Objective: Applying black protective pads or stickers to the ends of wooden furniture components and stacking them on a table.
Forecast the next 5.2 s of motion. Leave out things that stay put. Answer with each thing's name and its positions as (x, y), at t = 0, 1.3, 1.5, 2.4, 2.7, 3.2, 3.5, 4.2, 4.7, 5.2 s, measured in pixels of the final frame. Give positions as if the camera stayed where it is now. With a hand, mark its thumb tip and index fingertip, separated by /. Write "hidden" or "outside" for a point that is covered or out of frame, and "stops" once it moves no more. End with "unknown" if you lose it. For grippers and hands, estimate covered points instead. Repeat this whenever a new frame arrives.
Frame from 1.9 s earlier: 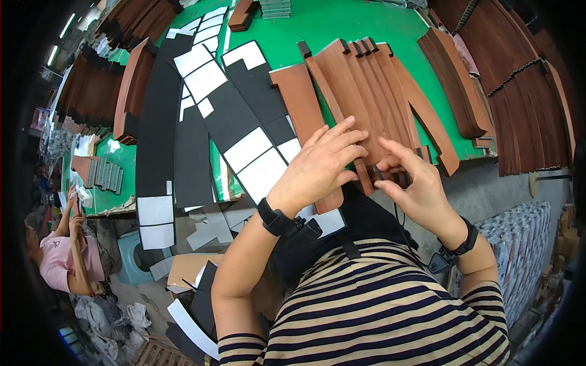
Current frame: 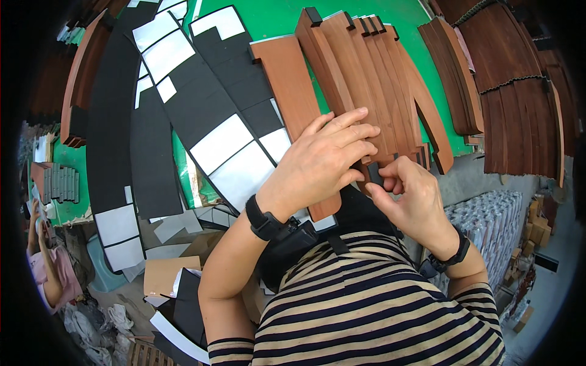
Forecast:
black and white adhesive pad sheet: (197, 108) (197, 108) (197, 108) (197, 108) (197, 108) (197, 108) (209, 89) (188, 115) (184, 108) (184, 106)
rectangular black pad: hidden hidden hidden hidden hidden hidden hidden hidden (355, 106) (479, 120)
right hand: (372, 188)/(387, 176) (375, 202)/(380, 162) (370, 199)/(376, 160) (368, 164)/(372, 157) (363, 182)/(362, 145) (355, 166)/(359, 120) (270, 150)/(255, 124) (245, 158)/(222, 133) (337, 132)/(332, 76) (469, 131)/(479, 92)

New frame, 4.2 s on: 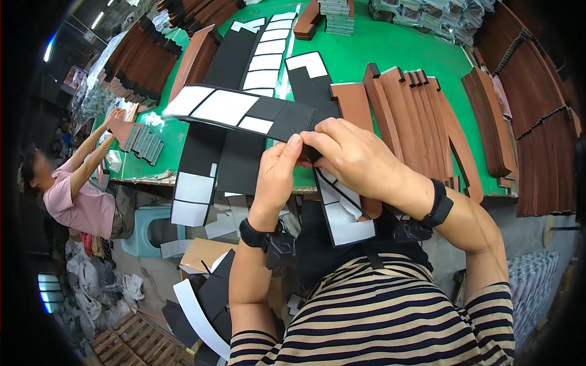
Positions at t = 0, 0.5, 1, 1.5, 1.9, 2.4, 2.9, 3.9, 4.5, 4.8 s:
curved wooden furniture piece: (357, 117) (357, 117) (364, 142) (364, 142) (365, 143) (362, 136) stops
rectangular black pad: hidden (393, 130) (490, 146) (495, 168) (414, 198) (401, 203) (399, 203) (397, 202) (397, 201) (399, 205)
left hand: (297, 140)/(310, 149) (252, 129)/(241, 112) (356, 187)/(375, 176) (363, 191)/(383, 174) (374, 187)/(385, 180) (383, 194)/(385, 174) stops
right hand: (319, 159)/(309, 138) (381, 146)/(381, 111) (481, 155)/(490, 123) (493, 177)/(498, 150) (413, 213)/(421, 195) (401, 221)/(406, 205) (398, 219)/(405, 210) (398, 216)/(405, 210) (405, 213)/(407, 206) (414, 210)/(404, 192)

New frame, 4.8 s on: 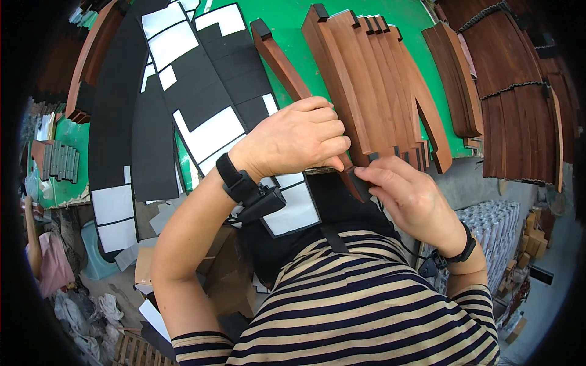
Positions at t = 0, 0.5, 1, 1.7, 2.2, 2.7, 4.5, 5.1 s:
rectangular black pad: (361, 184) (361, 181) (361, 180) (362, 179) (362, 179) (363, 178) (377, 179) (377, 179)
left hand: (341, 172)/(337, 145) (345, 171)/(340, 144) (345, 170)/(342, 142) (347, 170)/(341, 143) (348, 171)/(341, 142) (349, 171)/(343, 142) (327, 169)/(331, 142) (330, 155)/(338, 141)
right hand: (379, 188)/(366, 168) (361, 193)/(363, 167) (364, 193)/(364, 167) unknown

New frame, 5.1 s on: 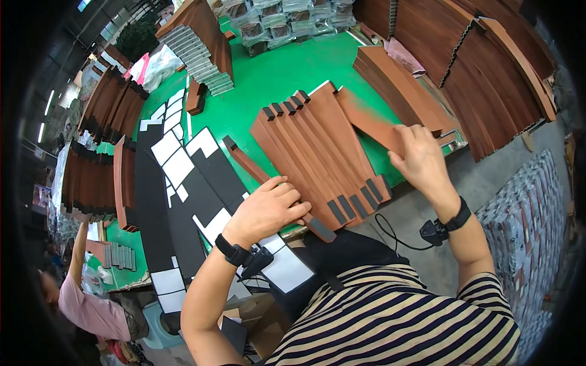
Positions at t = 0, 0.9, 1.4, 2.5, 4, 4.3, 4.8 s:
curved wooden furniture piece: (375, 125) (378, 128) (371, 127) (370, 134) (357, 131) stops
small black pad: hidden hidden hidden hidden (212, 166) (335, 169) (389, 139)
long black pad sheet with white grid: (179, 217) (179, 217) (179, 217) (181, 203) stops
left hand: (302, 218)/(305, 206) (253, 230)/(244, 209) (225, 233)/(207, 221) (180, 201)/(170, 198) (214, 176)/(208, 157) (328, 181)/(332, 159) (358, 153)/(347, 131)
right hand: (396, 153)/(400, 127) (399, 143)/(399, 137) (387, 141)/(384, 143) (390, 154)/(388, 138) (365, 147)/(359, 129) (336, 184)/(334, 155) (388, 148)/(390, 127)

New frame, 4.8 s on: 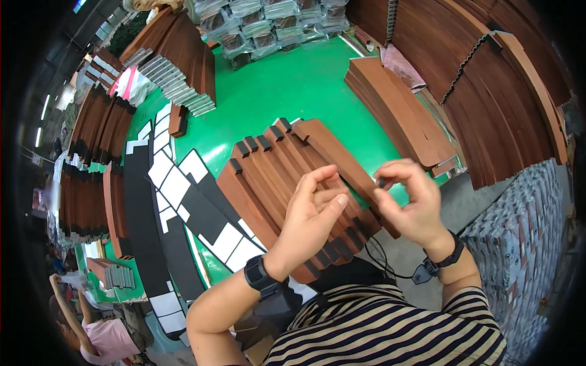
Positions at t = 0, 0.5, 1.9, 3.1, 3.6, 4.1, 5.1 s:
curved wooden furniture piece: (348, 165) (361, 159) (375, 143) (376, 151) (378, 150) (380, 152) (373, 150)
small black pad: (380, 182) (362, 132) hidden (326, 107) (329, 105) (327, 107) (339, 106)
left hand: (344, 197)/(335, 167) (358, 191)/(368, 167) (386, 163)/(380, 151) (389, 181)/(389, 162) (390, 181)/(390, 161) (393, 180)/(396, 154) (304, 191)/(300, 171)
right hand: (378, 190)/(381, 171) (365, 140)/(365, 128) (378, 109)/(377, 97) (333, 112)/(334, 102) (337, 108)/(337, 99) (335, 110)/(336, 102) (341, 117)/(337, 99)

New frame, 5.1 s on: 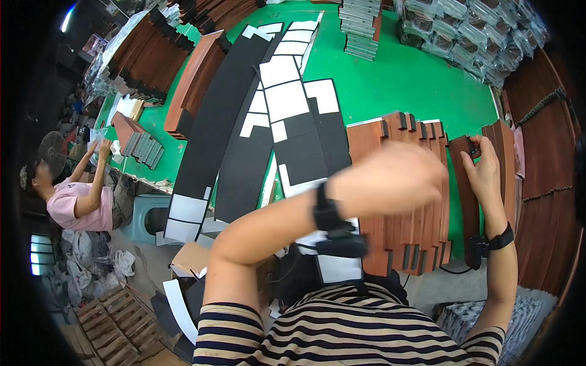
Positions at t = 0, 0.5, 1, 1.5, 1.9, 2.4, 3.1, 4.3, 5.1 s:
black and white adhesive pad sheet: (299, 139) (299, 139) (299, 139) (302, 151) (306, 147) (298, 161) (281, 165) (246, 162) (246, 162)
long black pad sheet with white grid: (250, 145) (250, 145) (250, 151) (256, 143) (261, 144) (229, 153) stops
black pad sheet with white ends: (335, 146) (335, 146) (335, 146) (335, 146) (335, 146) (335, 146) (326, 159) (316, 157) (311, 140)
left hand: (431, 197)/(434, 177) (267, 170)/(256, 165) (252, 195)/(224, 176) (252, 200)/(249, 183) (264, 216)/(256, 185) (238, 193)/(226, 164) (323, 228)/(322, 196) (297, 146)/(289, 136) (310, 143)/(310, 132)
right hand: (466, 154)/(473, 139) (416, 191)/(418, 171) (344, 223)/(341, 206) (308, 199)/(302, 184) (274, 167)/(275, 135) (344, 158)/(343, 148) (343, 194)/(351, 181) (315, 190)/(326, 178) (317, 173)/(335, 168)

